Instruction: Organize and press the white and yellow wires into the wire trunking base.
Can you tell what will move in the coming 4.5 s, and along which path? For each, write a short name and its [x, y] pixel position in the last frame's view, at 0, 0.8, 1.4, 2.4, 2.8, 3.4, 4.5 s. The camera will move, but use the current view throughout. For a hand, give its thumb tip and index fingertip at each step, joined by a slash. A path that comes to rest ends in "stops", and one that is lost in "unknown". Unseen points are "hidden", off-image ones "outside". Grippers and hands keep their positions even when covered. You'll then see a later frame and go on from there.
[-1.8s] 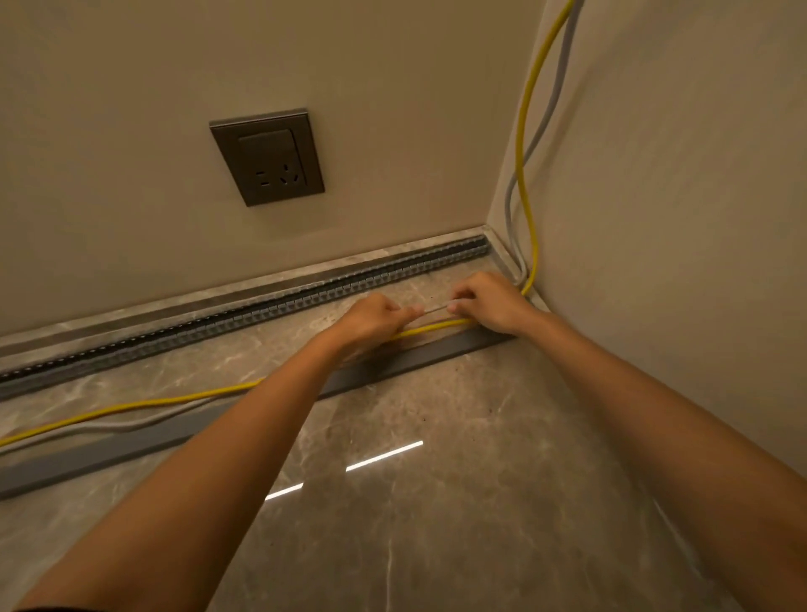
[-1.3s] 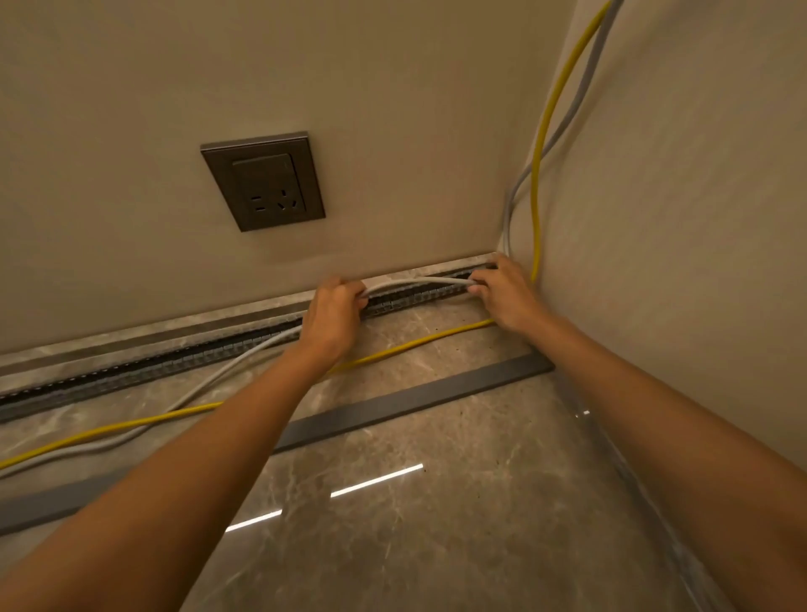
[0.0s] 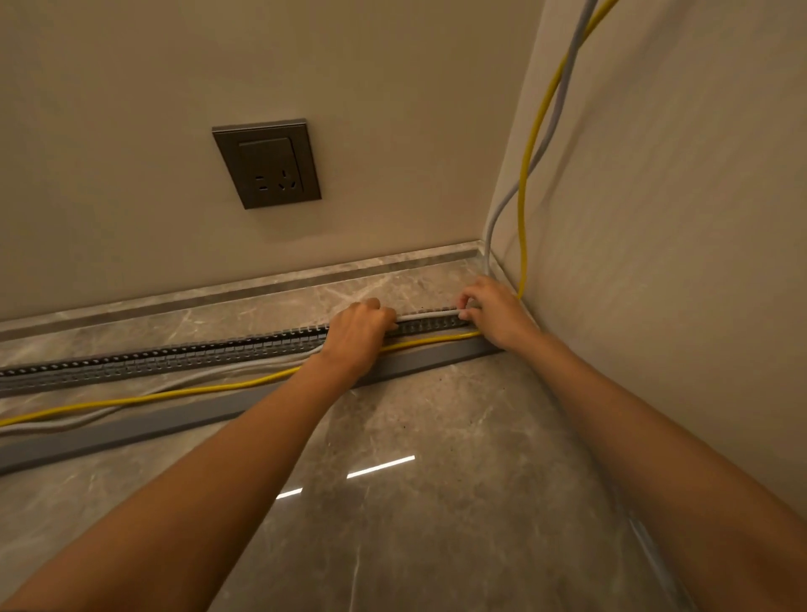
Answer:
white-grey cable: [426, 315] [425, 319] [419, 318] [413, 324] [367, 329] [310, 326] [251, 335]
yellow cable: [426, 339] [426, 339] [426, 339] [426, 339] [426, 339] [426, 339] [407, 339]
grey slotted trunking base: [227, 353] [227, 353] [216, 351] [216, 351] [196, 355] [171, 354] [220, 349]
left hand: [391, 319]/[387, 316] [360, 367]/[372, 349] [378, 358]/[391, 323] [381, 342]/[381, 324] [322, 327]/[332, 307] [249, 329]/[253, 328] [359, 345]/[361, 331]
right hand: [459, 313]/[458, 311] [469, 317]/[468, 317] [466, 319]/[458, 300] [452, 329]/[437, 309] [405, 324]/[402, 318] [343, 319]/[345, 317] [420, 335]/[414, 319]

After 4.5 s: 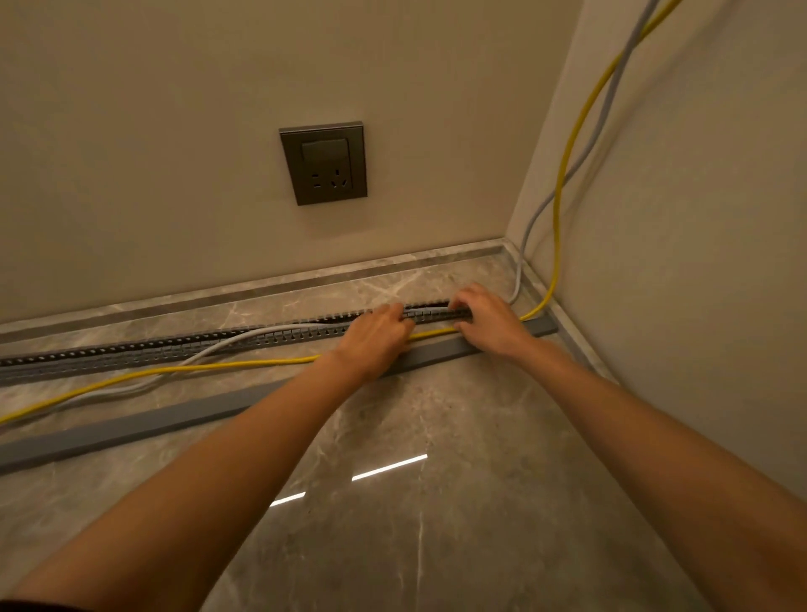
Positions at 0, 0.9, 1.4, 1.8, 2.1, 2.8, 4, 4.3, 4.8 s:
yellow cable: [431, 333] [444, 305] [441, 307] [452, 308] [384, 316] [380, 315] [369, 314] [368, 320] [302, 331]
left hand: [403, 332]/[403, 320] [385, 320]/[395, 299] [391, 302]/[396, 291] [424, 302]/[432, 293] [439, 303]/[445, 294] [440, 309]/[441, 299] [331, 321]/[341, 304] [327, 348]/[337, 335] [345, 335]/[353, 319]
right hand: [458, 323]/[450, 308] [502, 296]/[497, 295] [498, 308]/[495, 302] [505, 299]/[503, 299] [504, 301]/[493, 298] [510, 293]/[498, 293] [398, 310]/[395, 305] [405, 312]/[400, 309] [417, 318]/[402, 303]

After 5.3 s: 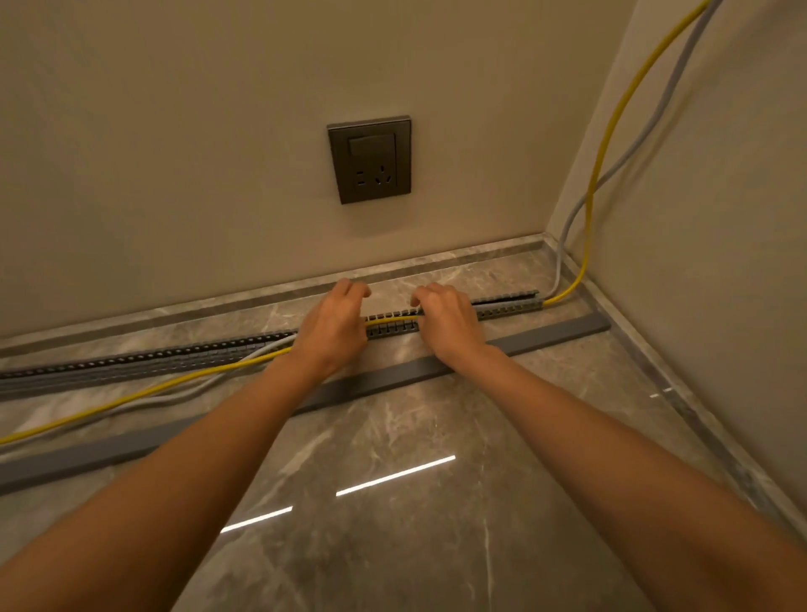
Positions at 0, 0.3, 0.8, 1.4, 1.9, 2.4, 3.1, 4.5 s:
white-grey cable: [277, 343] [339, 326] [334, 331] [345, 336] [242, 347] [242, 346] [245, 343] [219, 346]
yellow cable: [391, 319] [335, 338] [327, 325] [332, 330] [337, 327] [340, 328] [274, 337] [268, 339]
left hand: [361, 318]/[366, 289] [283, 348]/[282, 327] [264, 330]/[273, 317] [290, 326]/[285, 325] [286, 327]/[295, 324] [307, 332]/[302, 319] [331, 330]/[335, 320] [327, 339]/[340, 329]
right hand: [427, 310]/[415, 296] [361, 330]/[351, 317] [354, 325]/[346, 321] [342, 327]/[346, 328] [354, 323]/[349, 318] [356, 322]/[351, 312] [395, 324]/[389, 318] [398, 326]/[384, 317]

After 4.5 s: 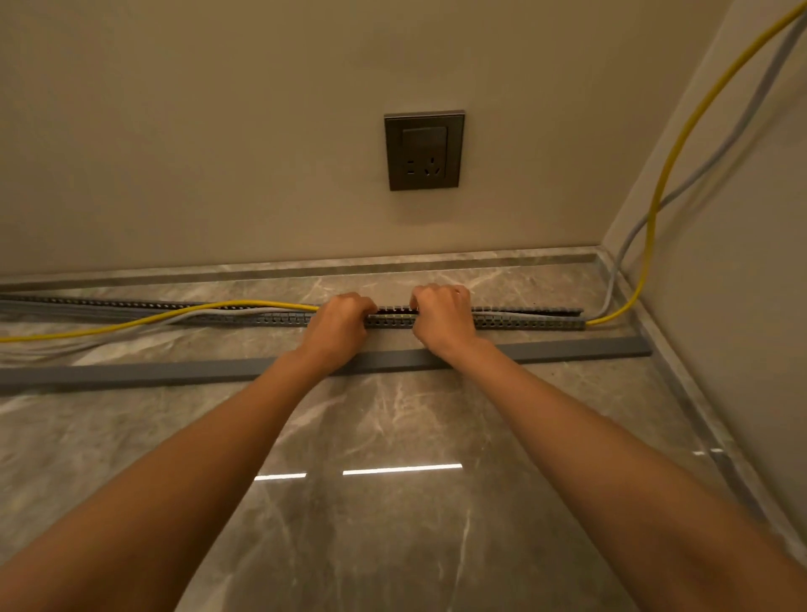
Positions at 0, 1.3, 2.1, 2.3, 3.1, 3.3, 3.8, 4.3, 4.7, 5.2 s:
white-grey cable: [271, 310] [279, 304] [297, 314] [198, 303] [461, 314] [424, 318] [461, 320] [453, 321] [200, 308] [193, 309]
yellow cable: [309, 308] [289, 310] [220, 312] [223, 312] [266, 315] [286, 317] [286, 317] [286, 317] [218, 315] [206, 316]
left hand: [356, 314]/[371, 308] [229, 313]/[233, 318] [267, 312]/[274, 306] [269, 312]/[284, 301] [340, 310]/[354, 306] [387, 314]/[400, 311] [425, 325]/[445, 312] [400, 323]/[418, 317] [265, 311]/[278, 307] [158, 338]/[173, 318]
right hand: [424, 314]/[413, 303] [311, 309]/[308, 306] [313, 325]/[314, 314] [319, 330]/[317, 311] [417, 327]/[416, 317] [448, 331]/[446, 325] [485, 329]/[478, 315] [489, 334]/[492, 322] [343, 315]/[341, 311] [207, 316]/[206, 305]

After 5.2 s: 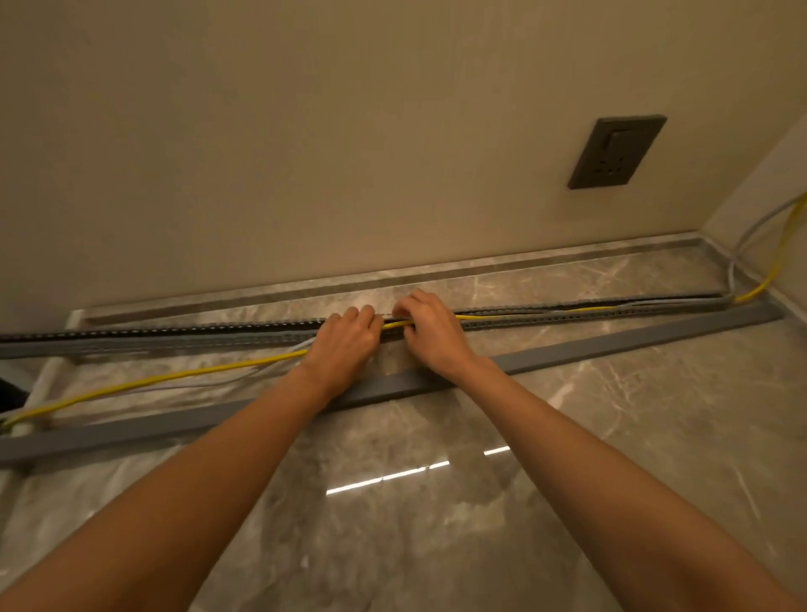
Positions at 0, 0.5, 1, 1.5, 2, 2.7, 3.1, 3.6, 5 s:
white-grey cable: [391, 318] [391, 317] [291, 331] [278, 343] [408, 327] [392, 323] [296, 335] [298, 320] [235, 333]
yellow cable: [393, 324] [392, 322] [386, 318] [397, 320] [324, 328] [387, 326] [300, 329] [302, 316] [250, 328]
left hand: [359, 352]/[368, 329] [371, 322]/[374, 315] [352, 303]/[361, 290] [352, 370]/[366, 345] [374, 324]/[386, 308] [351, 318]/[367, 305] [271, 335]/[277, 324] [250, 302]/[263, 300] [285, 358]/[300, 347]
right hand: [413, 323]/[399, 313] [406, 317]/[400, 310] [405, 313]/[399, 311] [414, 314]/[405, 317] [431, 335]/[422, 323] [428, 324]/[422, 314] [330, 327]/[317, 314] [334, 320]/[323, 318] [379, 336]/[366, 325]

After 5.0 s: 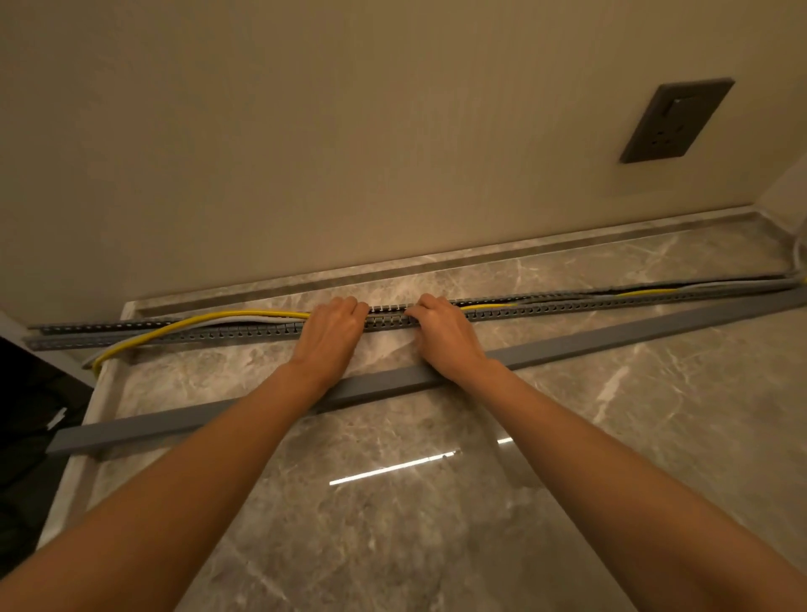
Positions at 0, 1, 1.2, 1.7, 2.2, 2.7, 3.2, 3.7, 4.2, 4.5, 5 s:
white-grey cable: [284, 321] [264, 319] [254, 319] [266, 324] [166, 326] [183, 322] [146, 327] [154, 320] [160, 324] [181, 323] [208, 325]
yellow cable: [296, 315] [264, 312] [254, 312] [266, 319] [264, 321] [186, 328] [148, 332] [155, 327] [161, 330] [181, 329] [208, 321]
left hand: [333, 345]/[347, 333] [236, 313]/[237, 305] [228, 315]/[229, 315] [242, 310]/[238, 314] [231, 321]/[239, 315] [148, 339]/[152, 311] [103, 375]/[102, 343] [104, 333]/[128, 316] [99, 358]/[110, 348] [130, 353]/[140, 339] [155, 326]/[175, 305]
right hand: [425, 322]/[410, 310] [301, 322]/[295, 311] [285, 318]/[283, 311] [296, 317]/[296, 320] [297, 323]/[292, 314] [239, 327]/[237, 314] [177, 334]/[170, 309] [196, 332]/[186, 324] [193, 334]/[189, 328] [210, 324]/[216, 324] [245, 326]/[238, 319]

